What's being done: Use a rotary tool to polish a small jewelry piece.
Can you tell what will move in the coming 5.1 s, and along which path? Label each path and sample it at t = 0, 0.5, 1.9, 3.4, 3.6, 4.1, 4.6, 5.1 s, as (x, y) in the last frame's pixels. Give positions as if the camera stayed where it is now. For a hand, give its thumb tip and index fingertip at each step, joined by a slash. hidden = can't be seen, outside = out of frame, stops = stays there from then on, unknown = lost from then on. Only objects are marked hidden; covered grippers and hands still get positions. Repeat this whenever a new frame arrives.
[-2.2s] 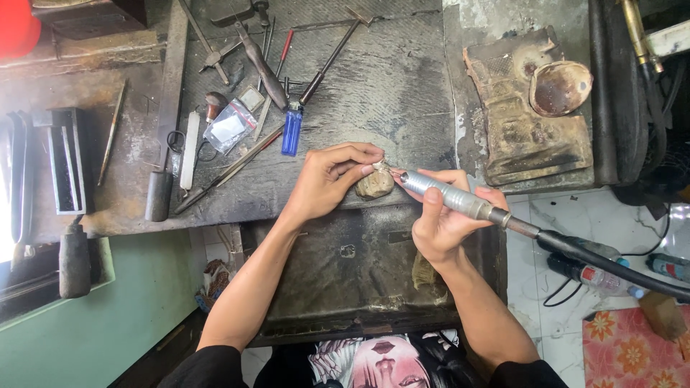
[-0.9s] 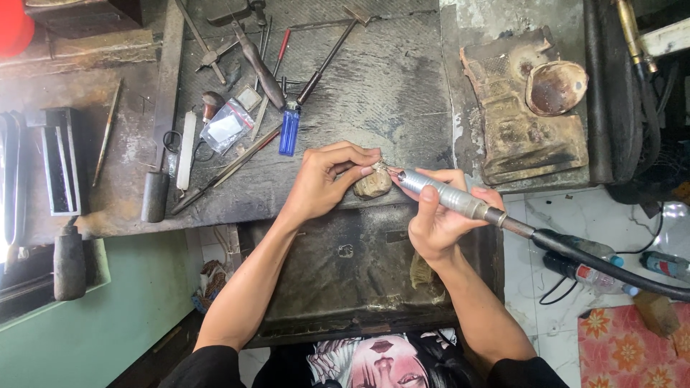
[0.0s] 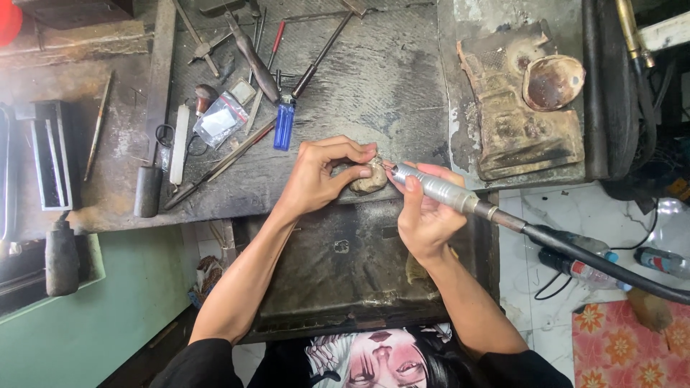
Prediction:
silver rotary tool handpiece: (440, 190) (440, 189) (456, 199) (440, 196) (437, 193) (437, 192) (436, 192) (447, 198)
right hand: (411, 174)/(423, 168) (409, 174)/(418, 166) (422, 178)/(428, 165) (414, 184)/(441, 184) (406, 183)/(430, 177) (404, 182)/(426, 176) (404, 183)/(426, 175) (418, 185)/(440, 181)

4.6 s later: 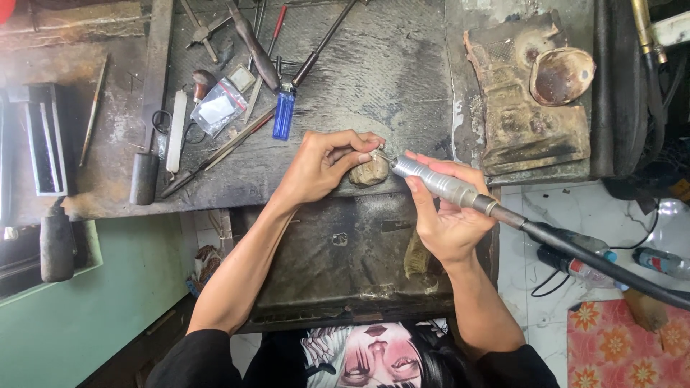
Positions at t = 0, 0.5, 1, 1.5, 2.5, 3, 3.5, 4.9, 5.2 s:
silver rotary tool handpiece: (443, 185) (455, 192) (448, 190) (443, 192) (438, 188) (441, 188) (455, 193) (449, 192) (447, 192)
right hand: (410, 176)/(433, 168) (425, 178)/(448, 174) (419, 178)/(443, 174) (413, 179)/(438, 175) (399, 176)/(424, 170) (399, 175)/(425, 170) (420, 179)/(445, 175) stops

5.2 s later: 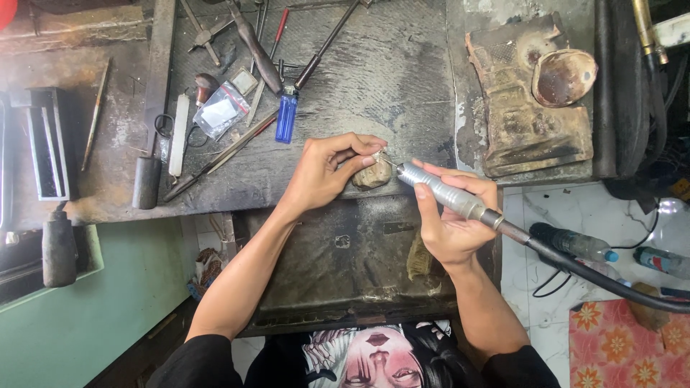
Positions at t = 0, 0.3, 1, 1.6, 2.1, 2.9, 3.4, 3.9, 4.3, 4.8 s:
silver rotary tool handpiece: (448, 194) (442, 197) (438, 194) (454, 192) (477, 186) (469, 160) stops
small silver ring: (378, 155) (381, 155) (379, 155) (378, 154) (377, 151) (362, 137) (362, 137) (366, 142) (368, 146) (370, 147)
left hand: (373, 160)/(375, 156) (373, 159)/(373, 159) (372, 160)/(372, 160) (372, 159)/(372, 156) (372, 157)/(377, 143) (357, 144)/(365, 123) (359, 144)/(367, 124) (368, 154)/(370, 126) (367, 155)/(368, 118) (369, 157)/(368, 127)
right hand: (417, 181)/(445, 182) (404, 180)/(432, 181) (398, 178)/(423, 175) (411, 178)/(437, 170) (445, 174)/(487, 169) (447, 152)/(482, 149) stops

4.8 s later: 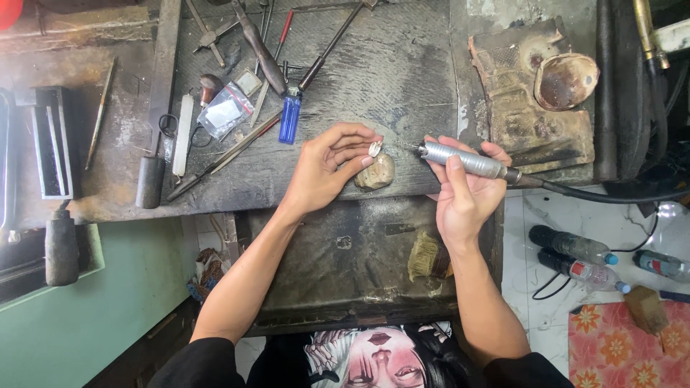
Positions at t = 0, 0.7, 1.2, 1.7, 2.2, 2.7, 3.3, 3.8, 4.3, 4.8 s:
silver rotary tool handpiece: (469, 162) (466, 180) (462, 186) (462, 186) (457, 186) (456, 183) (470, 187) (464, 188) (458, 190) (457, 191)
left hand: (374, 159)/(373, 129) (375, 161)/(381, 152) (375, 161)/(380, 154) (374, 159)/(381, 154) (375, 161)/(380, 157) (375, 161)/(379, 159) (373, 157)/(378, 153) (375, 159)/(382, 144) (376, 161)/(380, 154) (377, 161)/(379, 157)
right hand: (453, 158)/(486, 147) (442, 172)/(479, 171) (437, 178)/(474, 178) (438, 178)/(475, 180) (428, 177)/(466, 177) (419, 174)/(458, 162) (439, 178)/(475, 169) (439, 179)/(474, 169) (430, 182)/(461, 180) (426, 182)/(457, 178)

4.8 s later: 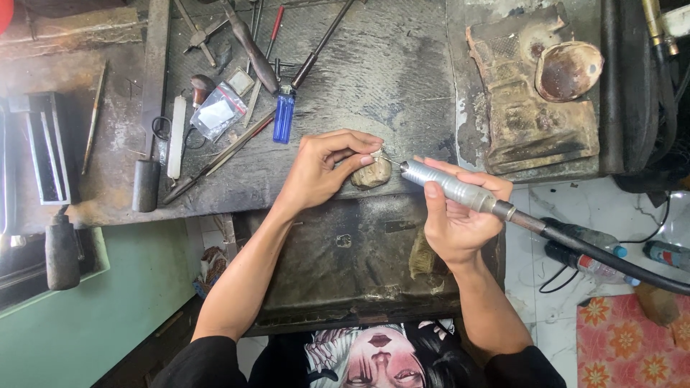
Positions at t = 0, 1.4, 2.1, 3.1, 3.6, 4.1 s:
silver rotary tool handpiece: (454, 189) (448, 188) (447, 188) (445, 187) (465, 192) (482, 178)
right hand: (422, 180)/(454, 175) (416, 174)/(435, 165) (412, 172)/(420, 158) (404, 172)/(413, 158) (426, 173)/(432, 155) (472, 175)/(515, 159)

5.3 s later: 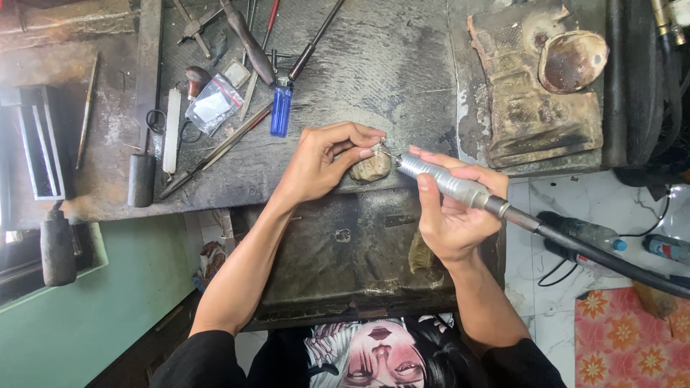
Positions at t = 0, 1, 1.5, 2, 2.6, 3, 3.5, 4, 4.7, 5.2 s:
right hand: (417, 168)/(451, 171) (408, 170)/(439, 167) (425, 171)/(457, 167) (426, 171)/(456, 167) (417, 176)/(447, 172) (409, 175)/(443, 172) (406, 173)/(438, 168) (403, 174)/(435, 169) (424, 180)/(453, 174) (418, 176)/(449, 171)

